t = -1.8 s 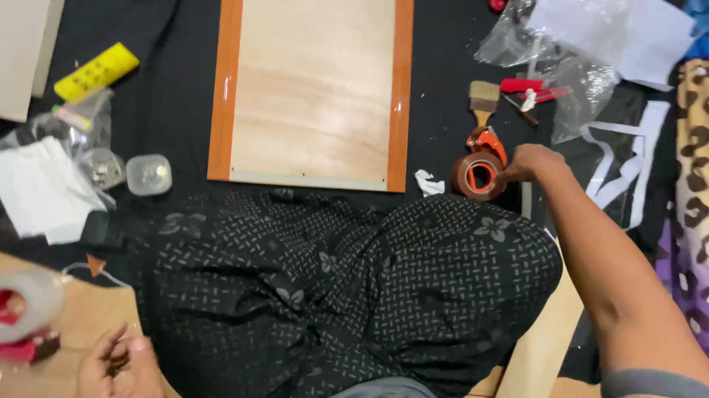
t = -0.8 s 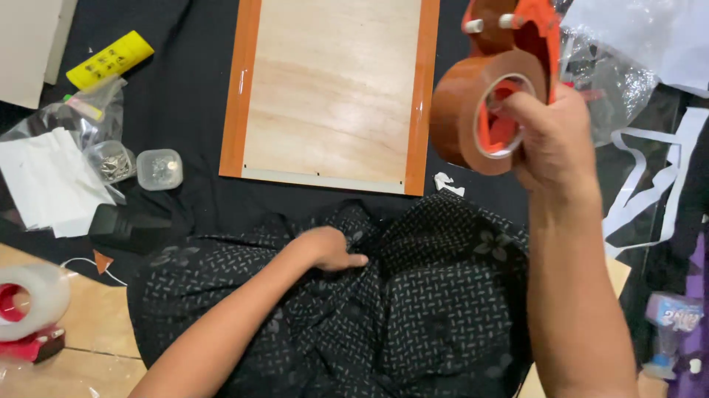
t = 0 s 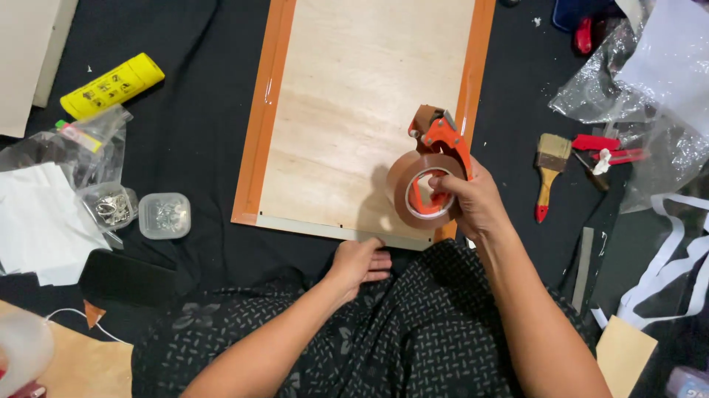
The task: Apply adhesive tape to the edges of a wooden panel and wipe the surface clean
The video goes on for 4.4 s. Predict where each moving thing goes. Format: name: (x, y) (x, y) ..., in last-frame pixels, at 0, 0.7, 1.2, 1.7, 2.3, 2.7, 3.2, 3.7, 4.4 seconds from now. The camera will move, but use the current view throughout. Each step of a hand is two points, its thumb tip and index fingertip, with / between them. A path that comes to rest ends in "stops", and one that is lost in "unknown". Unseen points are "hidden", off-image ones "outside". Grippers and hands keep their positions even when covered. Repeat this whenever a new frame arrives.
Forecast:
orange tape dispenser with brown tape roll: (431, 171) (399, 201) (394, 210) (385, 224) (353, 225) (335, 216) (333, 217) stops
left hand: (385, 247)/(382, 255) (351, 192)/(353, 192) (345, 199)/(343, 198) (327, 202)/(328, 202) (256, 194)/(255, 186) (246, 197)/(242, 176) (244, 195)/(236, 178) stops
right hand: (428, 185)/(442, 166) (399, 218)/(410, 185) (396, 228)/(410, 194) (394, 248)/(395, 205) (371, 249)/(353, 213) (354, 237)/(332, 207) (347, 236)/(329, 206) (340, 232)/(328, 206) (342, 232)/(328, 204)

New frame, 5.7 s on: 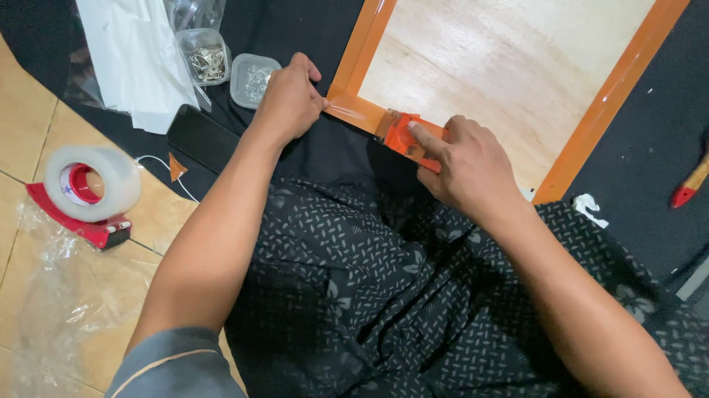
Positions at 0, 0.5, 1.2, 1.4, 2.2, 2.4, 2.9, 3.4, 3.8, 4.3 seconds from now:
left hand: (319, 100)/(312, 82) (319, 100)/(312, 82) (320, 100)/(312, 82) (319, 100)/(312, 82) (317, 99)/(310, 83) (320, 102)/(308, 81) (320, 103)/(307, 84) (369, 163)/(348, 78) (370, 170)/(344, 90) (370, 171)/(334, 90)

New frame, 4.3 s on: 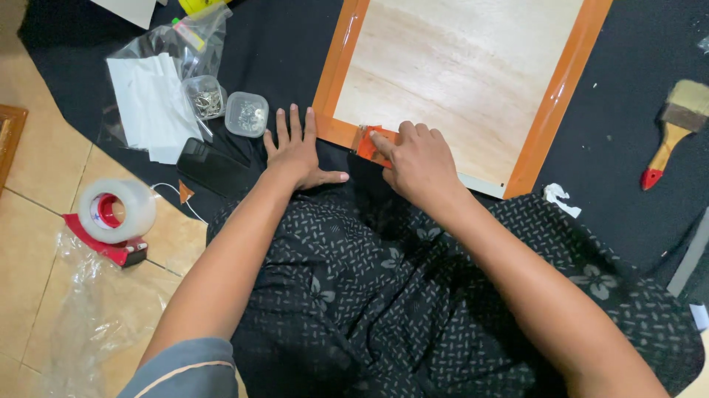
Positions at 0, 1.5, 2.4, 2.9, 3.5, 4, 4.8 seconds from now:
orange tape dispenser with brown tape roll: (381, 145) (384, 141) (408, 147) (408, 147) (408, 147) (391, 144) (607, 216)
left hand: (344, 177)/(308, 110) (344, 185)/(317, 107) (368, 204)/(359, 127) (366, 206)/(359, 127) (365, 209)/(357, 126) (369, 206)/(359, 127) (359, 212)/(358, 126)
right hand: (390, 166)/(375, 135) (389, 165)/(377, 131) (523, 227)/(546, 247) (534, 240)/(544, 244) (546, 193)/(572, 194) (390, 166)/(381, 135) (625, 241)/(600, 212)

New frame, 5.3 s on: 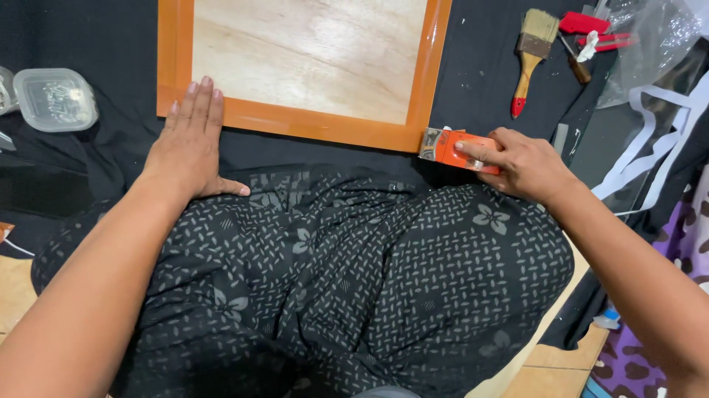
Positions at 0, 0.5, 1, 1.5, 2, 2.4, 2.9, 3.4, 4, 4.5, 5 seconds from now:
left hand: (244, 193)/(217, 91) (245, 192)/(218, 91) (246, 190)/(219, 90) (246, 190)/(219, 89) (250, 189)/(216, 90) (303, 185)/(245, 94) (427, 194)/(415, 130) (402, 168)/(417, 131) (401, 163)/(413, 129) (403, 165)/(418, 129) (403, 164)/(420, 129)
right hand: (480, 172)/(460, 146) (479, 172)/(457, 146) (478, 172)/(456, 144) (478, 172)/(455, 146) (475, 169)/(452, 143) (473, 170)/(452, 145) (470, 171)/(453, 147) (475, 176)/(486, 108) (472, 175)/(482, 180) (477, 178)/(484, 188) (462, 191)/(466, 188)

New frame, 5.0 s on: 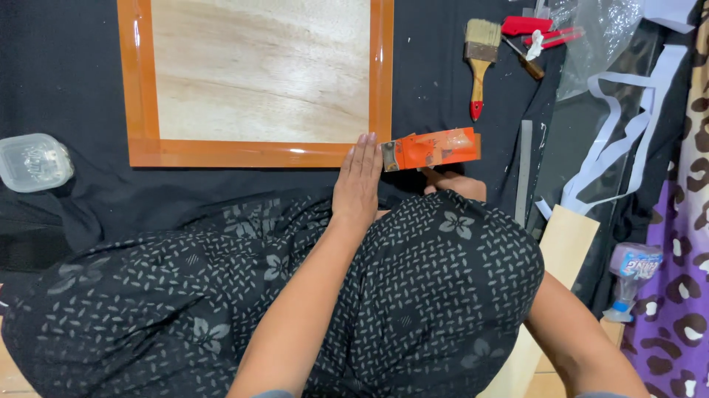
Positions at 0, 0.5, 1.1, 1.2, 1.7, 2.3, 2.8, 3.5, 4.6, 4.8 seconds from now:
small crumpled white tissue: (399, 158) (399, 158) (437, 171) (453, 171) (454, 179) (456, 192) stops
right hand: (432, 198)/(437, 194) (434, 171)/(437, 180) (440, 167)/(444, 176) (463, 176)/(467, 185) (434, 175)/(419, 138) (435, 164)/(413, 139) (441, 167)/(415, 139) (446, 172)/(420, 143) (428, 162)/(408, 137) (423, 158)/(404, 137)

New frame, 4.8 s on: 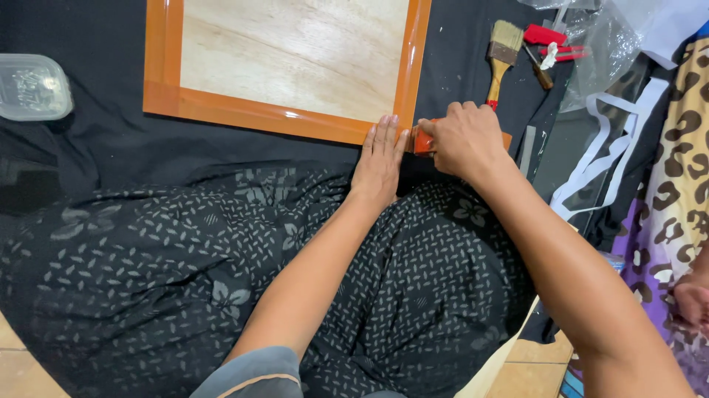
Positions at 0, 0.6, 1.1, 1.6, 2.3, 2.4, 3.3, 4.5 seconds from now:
orange tape dispenser with brown tape roll: (441, 137) (460, 137) (463, 139) (466, 140) (471, 138) (479, 136) (477, 95) (477, 95)
left hand: (395, 166)/(407, 128) (393, 164)/(408, 128) (392, 164)/(408, 128) (392, 165)/(408, 126) (390, 163)/(409, 126) (391, 163)/(409, 125) (203, 113)/(137, 52) (193, 90)/(149, 63)
right hand: (442, 147)/(424, 124) (436, 150)/(428, 125) (435, 151)/(436, 128) (432, 149)/(443, 131) (434, 138)/(444, 130) (441, 136)/(449, 129) (433, 165)/(435, 148) (406, 194)/(426, 159)

